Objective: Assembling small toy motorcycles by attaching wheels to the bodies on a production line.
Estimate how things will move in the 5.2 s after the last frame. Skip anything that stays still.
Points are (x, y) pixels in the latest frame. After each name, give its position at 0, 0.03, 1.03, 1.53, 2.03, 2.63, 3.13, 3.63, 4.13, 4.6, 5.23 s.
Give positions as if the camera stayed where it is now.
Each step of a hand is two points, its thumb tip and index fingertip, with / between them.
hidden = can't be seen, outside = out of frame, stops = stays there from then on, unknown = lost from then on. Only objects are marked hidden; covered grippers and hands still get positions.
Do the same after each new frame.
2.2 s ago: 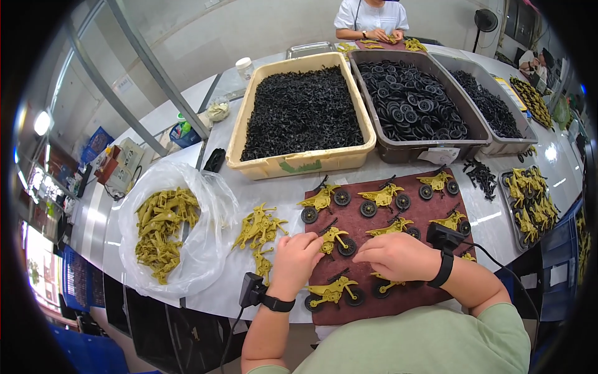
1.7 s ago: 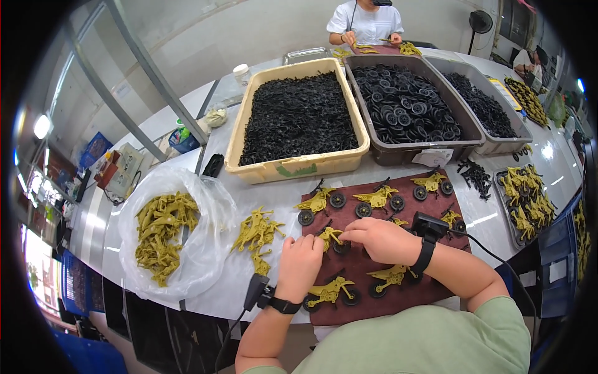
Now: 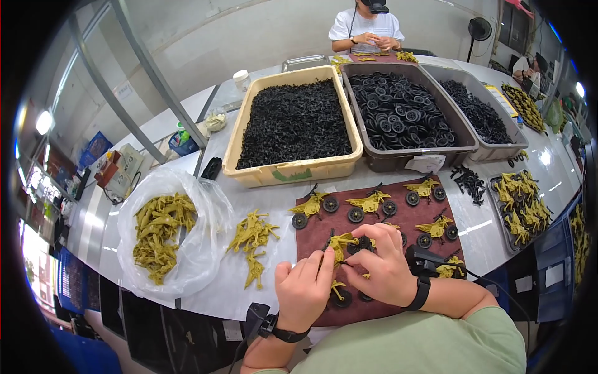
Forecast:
yellow toy motorcycle: (342, 247) (342, 247) (352, 274) (337, 262) (327, 261) (313, 254) (320, 249) stops
yellow toy motorcycle: (394, 230) (394, 230) (394, 230) (394, 230) (394, 230) (394, 230) (394, 230) (400, 230) (398, 229) (392, 229) (409, 233)
yellow plastic motorcycle body half: (253, 268) (253, 268) (253, 268) (253, 268) (253, 268) (255, 262) (294, 260) (390, 231) (390, 231) (387, 230) hidden
left hand: (330, 268)/(328, 252) (331, 268)/(329, 252) (348, 287)/(343, 272) (329, 277)/(339, 268) (319, 268)/(308, 243) (263, 270)/(238, 259) (287, 279)/(277, 260) (375, 251)/(376, 232) (373, 251)/(374, 233) (369, 250)/(369, 236) (387, 254)/(387, 238)
right hand: (351, 269)/(355, 264) (351, 268)/(357, 265) (352, 284)/(352, 265) (359, 250)/(347, 239) (342, 270)/(337, 251) (321, 247)/(331, 231) (372, 225)/(370, 223) (395, 231)/(395, 225) (391, 233)/(395, 229) (386, 234)/(391, 228) (397, 251)/(389, 234)

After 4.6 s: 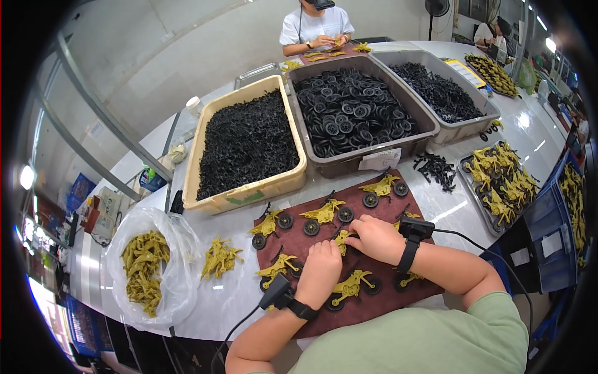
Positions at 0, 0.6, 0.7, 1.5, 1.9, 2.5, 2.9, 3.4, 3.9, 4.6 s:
yellow toy motorcycle: (342, 241) (346, 252) (346, 255) (329, 251) (324, 252) (331, 254) stops
yellow plastic motorcycle body half: hidden hidden hidden hidden hidden hidden (218, 255) (355, 228) (401, 225) (397, 229)
left hand: (334, 260)/(331, 245) (341, 267)/(339, 251) (344, 271)/(337, 254) (318, 266)/(327, 252) (316, 261)/(305, 237) (277, 257)/(263, 241) (226, 267)/(215, 257) (349, 247)/(344, 228) (392, 241)/(393, 223) (388, 245)/(389, 227)
right hand: (348, 241)/(354, 233) (352, 262)/(343, 245) (351, 265)/(342, 250) (354, 231)/(334, 220) (344, 250)/(331, 231) (340, 245)/(343, 239) (344, 251)/(349, 243) (401, 212)/(397, 210) (401, 222)/(402, 212) (398, 228)/(401, 210)

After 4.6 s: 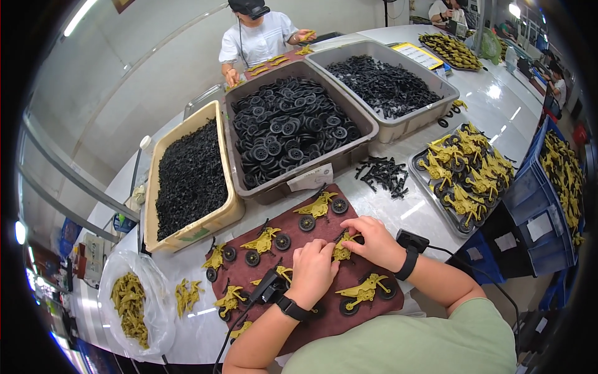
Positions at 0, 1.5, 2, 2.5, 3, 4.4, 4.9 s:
yellow toy motorcycle: (344, 246) (350, 266) (341, 262) (341, 262) (346, 285) (316, 294) (314, 302)
left hand: (336, 264)/(334, 246) (351, 278)/(344, 266) (338, 280)/(330, 264) (334, 283)/(328, 266) (341, 299)/(337, 284) (308, 310)/(287, 271) (319, 313)/(309, 293)
right hand: (344, 246)/(345, 226) (357, 273)/(350, 256) (349, 276)/(352, 262) (344, 278)/(353, 277) (353, 291)/(348, 259) (338, 298)/(333, 272) (332, 305)/(328, 284)

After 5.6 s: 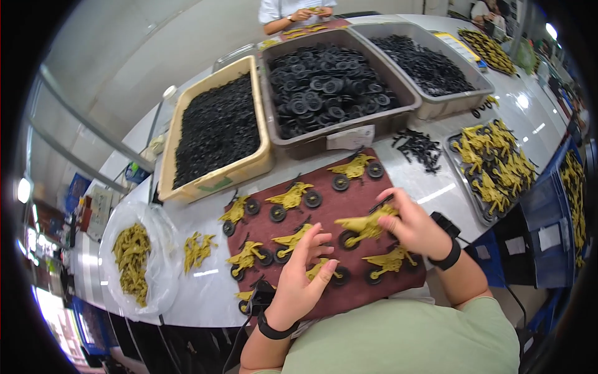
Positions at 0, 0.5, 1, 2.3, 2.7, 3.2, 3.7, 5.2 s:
yellow toy motorcycle: (368, 225) (352, 232) (335, 231) stops
yellow toy motorcycle: (236, 211) (236, 211) (236, 211) (246, 204) (249, 204) (241, 207) (242, 220) (233, 224)
yellow plastic motorcycle body half: hidden (195, 248) (196, 247) (247, 203) (249, 204) hidden hidden hidden
left hand: (329, 261)/(321, 233) (189, 258)/(184, 250) (189, 262)/(183, 254) (245, 221)/(238, 208) (247, 222)/(240, 211) (241, 226)/(237, 216) (235, 240)/(230, 229) (212, 230)/(219, 223)
right hand: (379, 222)/(380, 205) (375, 213)/(378, 202) (317, 228)/(319, 223) (248, 205)/(253, 194) (248, 206)/(254, 193) (241, 204)/(244, 199) (244, 235)/(238, 216) (238, 223)/(238, 212)

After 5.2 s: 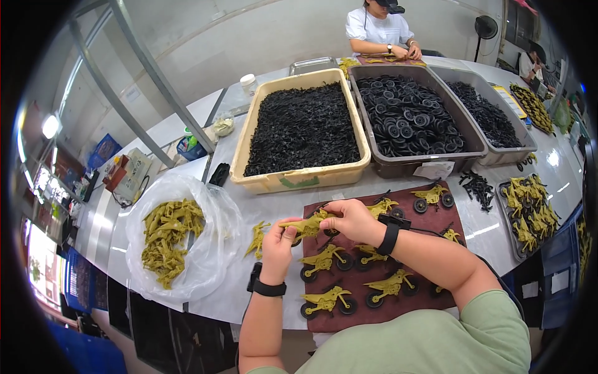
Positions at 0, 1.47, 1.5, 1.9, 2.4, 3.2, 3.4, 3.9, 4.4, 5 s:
yellow toy motorcycle: (311, 224) (324, 219) stops
yellow plastic motorcycle body half: (256, 240) (376, 201) (379, 203) (379, 208) (381, 207) (380, 205) (381, 205) (376, 208) stops
left hand: (294, 226)/(300, 221) (365, 216)/(367, 198) (369, 218)/(370, 198) (374, 221)/(372, 205) (374, 222)/(373, 208) (373, 214)/(368, 200) (375, 215)/(369, 202) (369, 218)/(365, 201) (370, 217)/(365, 201) (369, 221)/(367, 207)
right hand: (320, 224)/(319, 214) (372, 193)/(364, 194) (375, 194)/(367, 193) (380, 207)/(381, 198) (380, 207)/(382, 197) (382, 219)/(389, 216) (374, 231)/(387, 227) (385, 222)/(389, 219) (386, 222)/(388, 219) (386, 224)/(387, 223)

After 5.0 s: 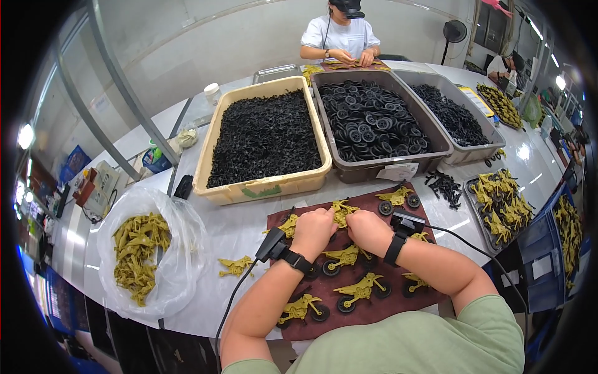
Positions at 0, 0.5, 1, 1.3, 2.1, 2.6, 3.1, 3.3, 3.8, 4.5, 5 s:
yellow plastic motorcycle body half: (341, 215) (340, 213) (341, 214) (343, 214) (347, 212) (346, 215) (346, 216) (345, 216) (344, 216) (345, 216) (353, 215)
right hand: (352, 228)/(352, 228) (347, 233)/(350, 232) (351, 226)/(355, 226) (352, 226)/(357, 227) (361, 206)/(366, 208) (360, 206)/(363, 207) (351, 227)/(357, 228) (347, 234)/(356, 233) (349, 233)/(353, 234) (348, 231)/(355, 232) (358, 222)/(351, 204)

